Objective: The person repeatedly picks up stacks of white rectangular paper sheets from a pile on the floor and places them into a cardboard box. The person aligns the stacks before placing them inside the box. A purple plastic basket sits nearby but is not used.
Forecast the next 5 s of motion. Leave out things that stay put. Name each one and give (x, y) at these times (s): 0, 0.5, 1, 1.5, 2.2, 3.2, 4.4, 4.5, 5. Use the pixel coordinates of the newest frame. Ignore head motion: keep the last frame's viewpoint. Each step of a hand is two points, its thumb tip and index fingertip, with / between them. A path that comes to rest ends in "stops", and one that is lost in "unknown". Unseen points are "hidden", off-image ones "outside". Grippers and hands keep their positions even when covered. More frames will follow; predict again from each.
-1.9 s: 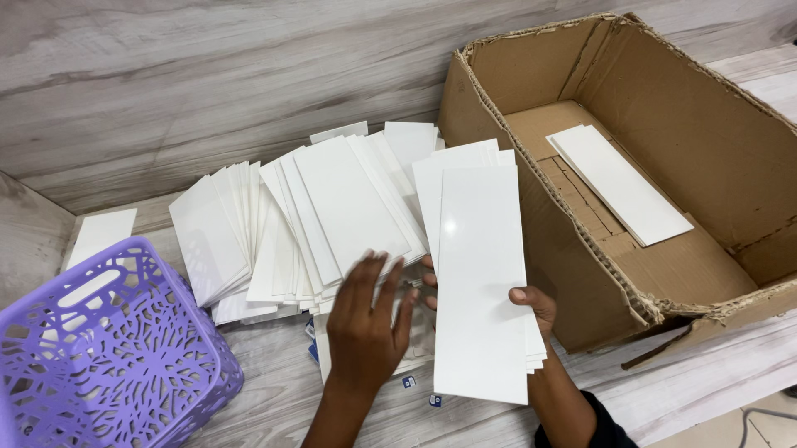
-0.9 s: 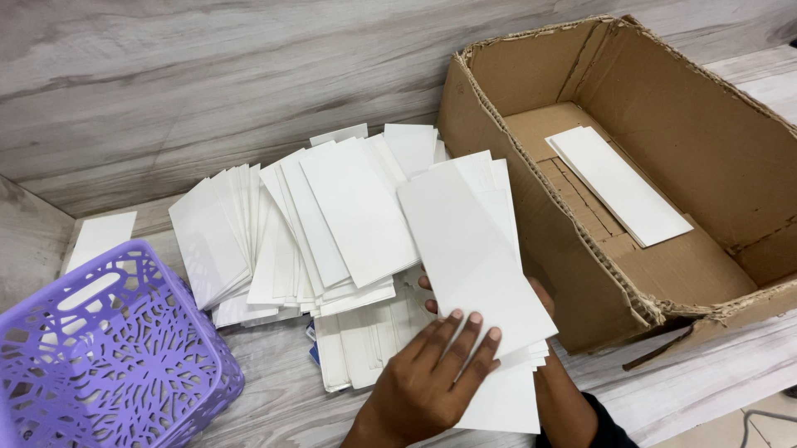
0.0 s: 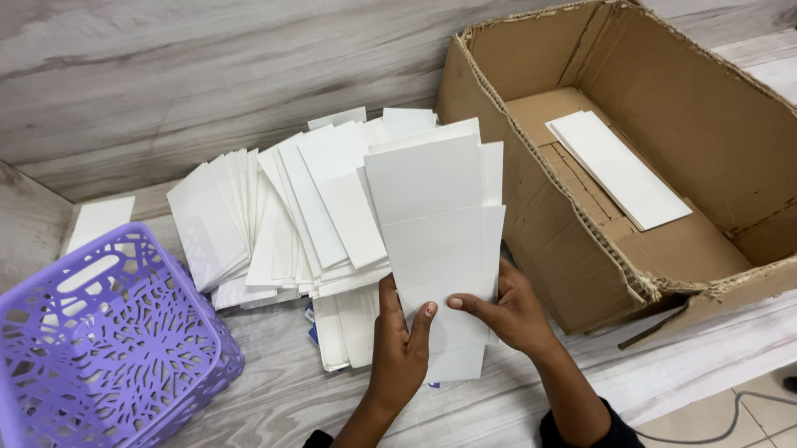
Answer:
stack of white paper sheets: (438, 246) (475, 306) (451, 271) (450, 122) (606, 67) (609, 158) (620, 161) stops
left hand: (431, 298)/(409, 258) (447, 360)/(424, 322) (445, 350)/(421, 311) (497, 245)/(447, 195) (707, 263)/(695, 204) (716, 277)/(691, 241) (723, 266)/(709, 224) (720, 254)/(713, 226) (461, 247)/(453, 210)
right hand: (451, 298)/(462, 263) (461, 360)/(472, 316) (448, 355)/(494, 286) (442, 243)/(506, 154) (592, 103)/(636, 99) (601, 189)/(640, 158) (596, 153)/(632, 140) (595, 126)/(631, 106) (501, 202)/(520, 157)

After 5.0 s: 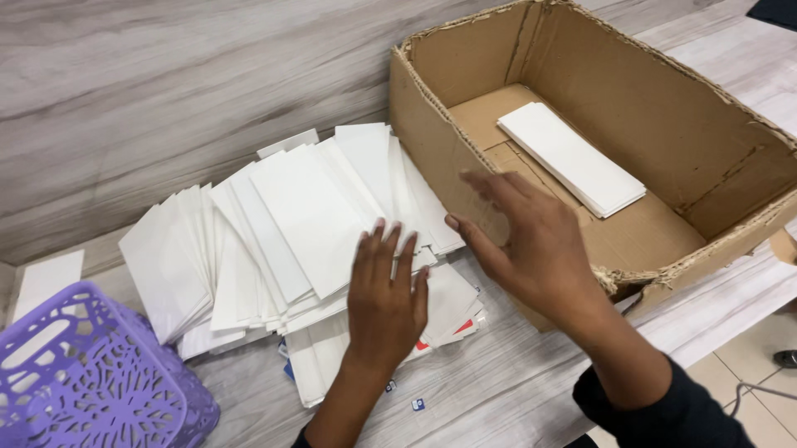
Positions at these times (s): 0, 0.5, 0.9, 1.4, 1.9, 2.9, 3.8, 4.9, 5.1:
stack of white paper sheets: hidden (322, 224) (392, 267) (433, 272) (441, 271) (439, 274) (440, 288) (443, 282) (430, 282)
left hand: (426, 269)/(412, 234) (367, 294)/(345, 261) (443, 349)/(436, 319) (376, 304)/(343, 266) (330, 302)/(325, 278) (347, 297)/(336, 270) (456, 400)/(454, 375) (332, 300)/(325, 273) (431, 350)/(426, 321)
right hand: (454, 224)/(468, 178) (426, 258)/(409, 258) (448, 268)/(409, 263) (473, 265)/(428, 267) (480, 252)/(404, 250) (476, 271)/(406, 257) (475, 272)/(405, 272) (469, 270)/(414, 267) (477, 260)/(450, 263)

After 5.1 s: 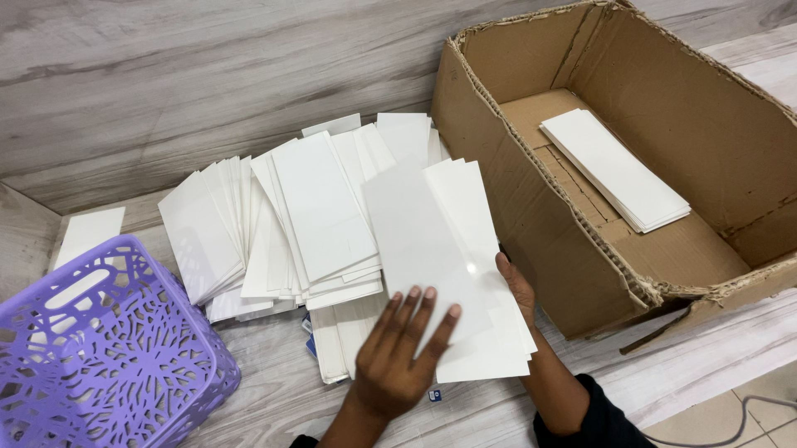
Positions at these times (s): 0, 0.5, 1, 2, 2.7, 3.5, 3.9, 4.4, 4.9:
stack of white paper sheets: (458, 269) (464, 270) (462, 274) (464, 277) (469, 280) (465, 284) stops
left hand: (456, 333)/(456, 304) (480, 395)/(480, 359) (373, 287)/(363, 259) (472, 397)/(472, 347) (368, 293)/(355, 259) (478, 386)/(477, 334) (364, 282)/(347, 254) (341, 286)/(348, 262) (472, 384)/(465, 336)
right hand: (506, 253)/(476, 254) (494, 266)/(426, 247) (496, 270)/(428, 257) (495, 261)/(423, 251) (496, 259)/(427, 248) (497, 268)/(430, 253) (497, 265)/(429, 247) (495, 269)/(430, 249) (485, 282)/(433, 270)

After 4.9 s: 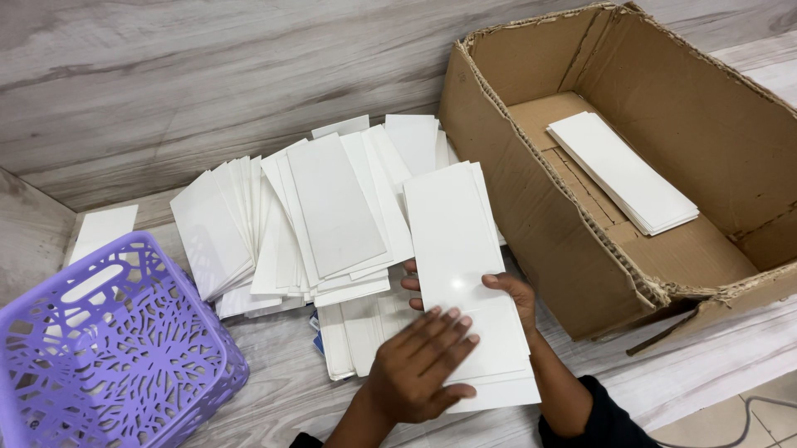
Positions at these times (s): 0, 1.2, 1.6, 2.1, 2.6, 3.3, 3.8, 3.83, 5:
stack of white paper sheets: (468, 284) (454, 243) (452, 214) (496, 127) (592, 74) (538, 168) (529, 172) stops
left hand: (478, 379)/(471, 332) (432, 310)/(409, 275) (444, 307)/(416, 266) (518, 213)/(477, 164) (655, 128)/(590, 61) (609, 178)/(592, 199) (609, 175)/(594, 193) (608, 175)/(593, 194) (601, 179)/(590, 198)
right hand: (491, 279)/(439, 268) (453, 301)/(466, 247) (461, 288)/(491, 219) (470, 169)/(512, 106) (567, 49)/(569, 72) (527, 192)/(566, 173) (536, 198)/(565, 176) (537, 199)/(564, 177) (545, 205)/(559, 187)

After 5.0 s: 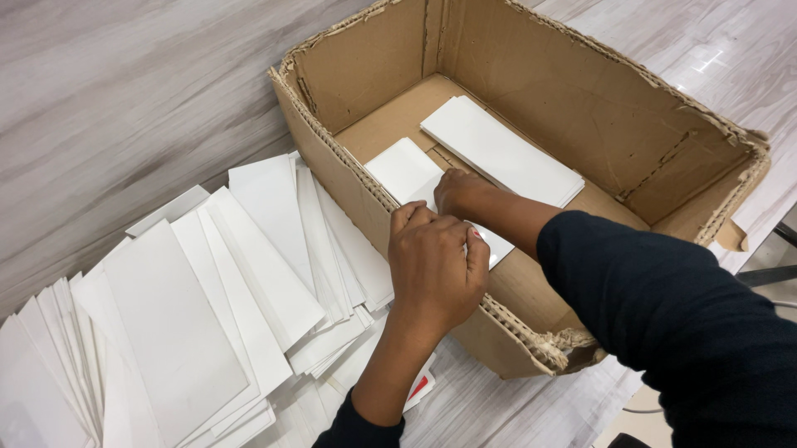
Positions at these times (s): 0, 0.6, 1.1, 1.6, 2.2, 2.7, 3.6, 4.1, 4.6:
stack of white paper sheets: (421, 185) (452, 236) stops
stack of white paper sheets: hidden hidden (156, 351) (157, 373) (284, 369) (335, 352) (337, 358) stops
left hand: (474, 233)/(471, 250) (379, 337)/(356, 294) (249, 409)/(183, 391) (252, 421)/(217, 398) outside/(325, 447) outside/(215, 423) outside (260, 442)/(203, 416) (253, 444)/(228, 430)
right hand: (445, 221)/(455, 196) (396, 217)/(410, 135) (312, 361)/(304, 338) (327, 369)/(313, 363) (351, 348)/(327, 342) (379, 349)/(311, 343) (394, 328)/(357, 315) (386, 357)/(311, 335) (383, 357)/(312, 339)

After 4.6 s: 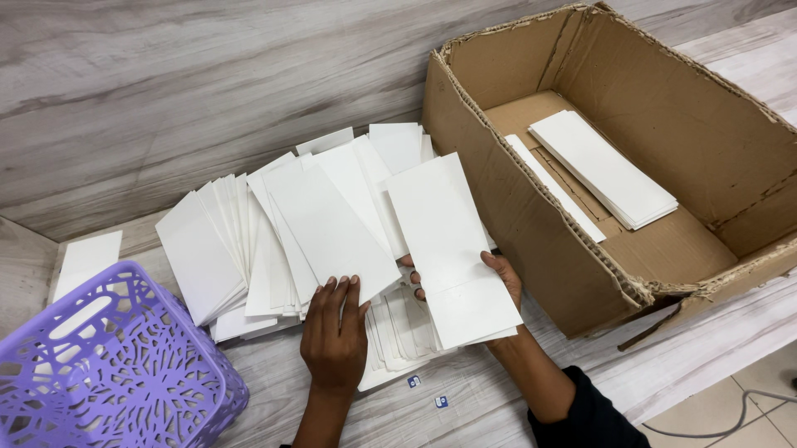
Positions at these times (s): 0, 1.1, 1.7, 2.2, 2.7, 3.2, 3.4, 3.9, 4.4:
stack of white paper sheets: (451, 251) (453, 260) (451, 262) (439, 259) (443, 259) (446, 261) (445, 262) (432, 262) (422, 265)
left hand: (366, 299)/(354, 280) (384, 301)/(358, 268) (372, 313)/(375, 286) (465, 358)/(467, 330) (372, 290)/(335, 258) (378, 305)/(350, 280) (370, 307)/(361, 285) (403, 328)/(415, 310) (416, 326)/(372, 278)
right hand: (487, 252)/(423, 239) (485, 261)/(422, 240) (481, 265)/(425, 245) (474, 261)/(411, 255) (471, 263)/(408, 256) (475, 262)/(411, 257) (475, 263)/(410, 256) (466, 264)/(434, 265) (448, 285)/(433, 285)

